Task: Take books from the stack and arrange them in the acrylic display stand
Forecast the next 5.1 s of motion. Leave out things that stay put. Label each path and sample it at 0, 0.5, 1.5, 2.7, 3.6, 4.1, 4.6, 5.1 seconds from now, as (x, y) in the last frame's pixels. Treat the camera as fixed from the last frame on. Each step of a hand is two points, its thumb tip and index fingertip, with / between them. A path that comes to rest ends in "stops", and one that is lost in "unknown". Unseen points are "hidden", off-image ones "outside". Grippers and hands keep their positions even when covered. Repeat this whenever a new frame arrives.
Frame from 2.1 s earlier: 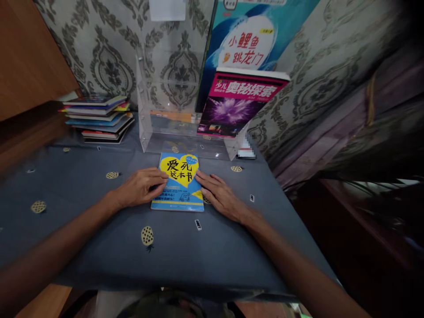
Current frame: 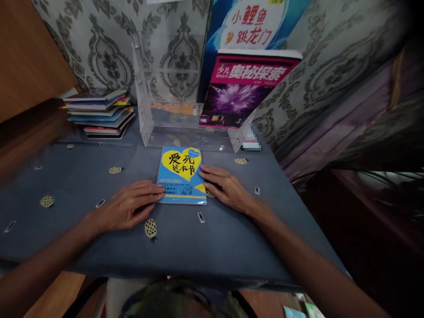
blue book with yellow heart: (181, 175) (181, 175) (181, 175) (182, 175) (157, 183) stops
left hand: (152, 205)/(168, 197) (171, 218)/(186, 209) (202, 210)/(205, 203) (193, 197)/(197, 193) (188, 184)/(182, 177) (189, 183)/(183, 183) (189, 177)/(182, 182) (164, 170)/(159, 168)
right hand: (204, 184)/(194, 173) (204, 184)/(194, 174) (203, 194)/(196, 173) (204, 189)/(197, 174) (175, 249)/(163, 231) (213, 172)/(205, 179) (216, 170)/(204, 165) (194, 189)/(185, 181)

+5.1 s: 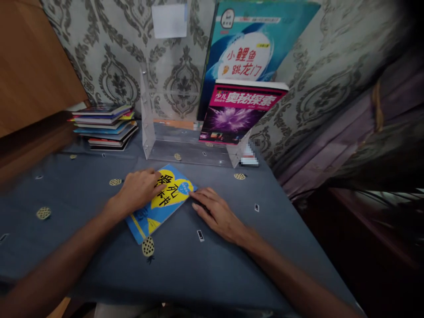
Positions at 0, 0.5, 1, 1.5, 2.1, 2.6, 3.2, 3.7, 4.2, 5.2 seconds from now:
blue book with yellow heart: (156, 199) (150, 191) (150, 186) (151, 186) (150, 186) (147, 185) (148, 186) (149, 186) (151, 186) (161, 180)
left hand: (164, 183)/(159, 181) (144, 172)/(138, 176) (145, 168)/(141, 169) (143, 168)/(140, 169) (145, 169)/(146, 167) (144, 168)/(144, 171) (145, 168)/(145, 170) (142, 166)/(142, 164) (147, 166)/(139, 172) (129, 174)/(141, 168)
right hand: (193, 205)/(184, 196) (173, 179)/(168, 172) (166, 171)/(168, 167) (147, 173)/(147, 164) (163, 183)/(163, 168) (145, 243)/(134, 219) (131, 246)/(120, 224) (158, 214)/(154, 195) (165, 209)/(160, 194) (186, 182)/(178, 173)

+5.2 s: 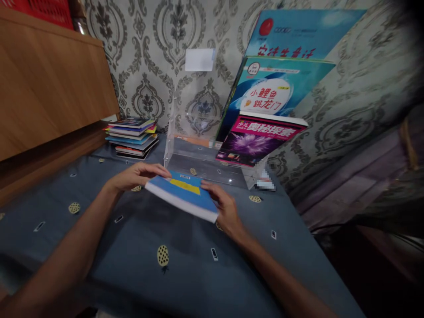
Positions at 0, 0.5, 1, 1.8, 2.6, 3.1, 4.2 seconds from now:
blue book with yellow heart: (184, 193) (176, 209) (176, 208) (176, 208) (176, 208) (176, 208) (191, 268)
left hand: (158, 184)/(166, 179) (163, 185)/(168, 183) (160, 181)/(166, 175) (174, 185)/(177, 182) (182, 247)/(201, 239) (177, 248)/(183, 213) unknown
right hand: (204, 197)/(197, 188) (197, 201)/(185, 195) (160, 193)/(157, 184) (198, 191)/(191, 182) (192, 195)/(190, 182) (190, 215)/(181, 203) (231, 306)/(213, 269)

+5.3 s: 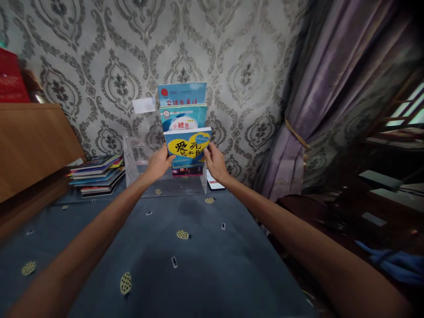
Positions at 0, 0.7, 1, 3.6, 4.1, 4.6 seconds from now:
right hand: (204, 148)/(200, 146) (204, 157)/(201, 154) (204, 161)/(201, 154) unknown

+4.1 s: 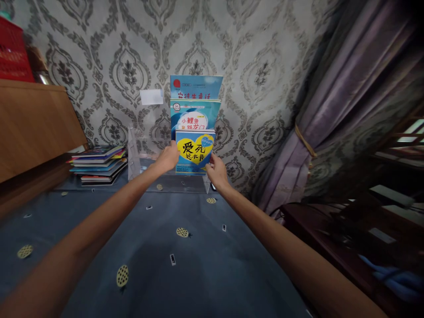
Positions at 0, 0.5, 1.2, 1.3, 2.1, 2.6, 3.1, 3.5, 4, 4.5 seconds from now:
black book with colorful pictures: (99, 151) (99, 151) (99, 151) (99, 151) (99, 151) (101, 152) (101, 153) (99, 154) (92, 170) (103, 200)
left hand: (178, 152)/(177, 147) (178, 154)/(177, 149) (151, 189)/(158, 182) (145, 191)/(153, 184) (142, 199)/(149, 198) (97, 154)/(99, 153) (110, 155)/(105, 154) (101, 156)/(98, 158) (104, 177)/(101, 180) (113, 198)/(110, 200)

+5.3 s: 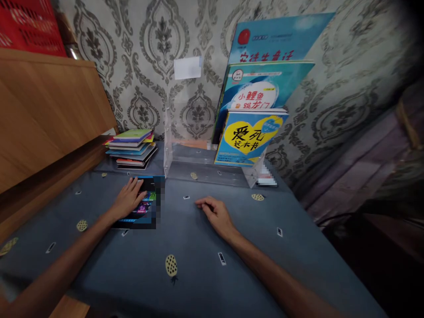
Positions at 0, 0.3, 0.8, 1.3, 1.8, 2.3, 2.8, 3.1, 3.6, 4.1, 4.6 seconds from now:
black book with colorful pictures: (139, 202) (145, 211) (174, 216) (187, 223) (188, 221) (188, 221) (188, 221) (188, 221) (188, 221) (189, 221) (181, 215)
left hand: (143, 192)/(143, 181) (150, 199)/(148, 187) (173, 203)/(171, 190) (182, 198)/(183, 195) (176, 196)/(182, 191) (177, 196)/(183, 192) (174, 194)/(180, 192) (179, 198)/(185, 192) (195, 200)/(201, 195) (206, 202)/(211, 195) (205, 216)/(211, 200)
right hand: (202, 204)/(193, 205) (202, 205)/(193, 206) (201, 206)/(192, 204) (194, 211)/(185, 206) (180, 209)/(180, 194) (199, 208)/(200, 192) (202, 206)/(202, 192) (202, 206)/(201, 193) (213, 198)/(206, 187) (216, 197)/(208, 185) (216, 198)/(207, 190)

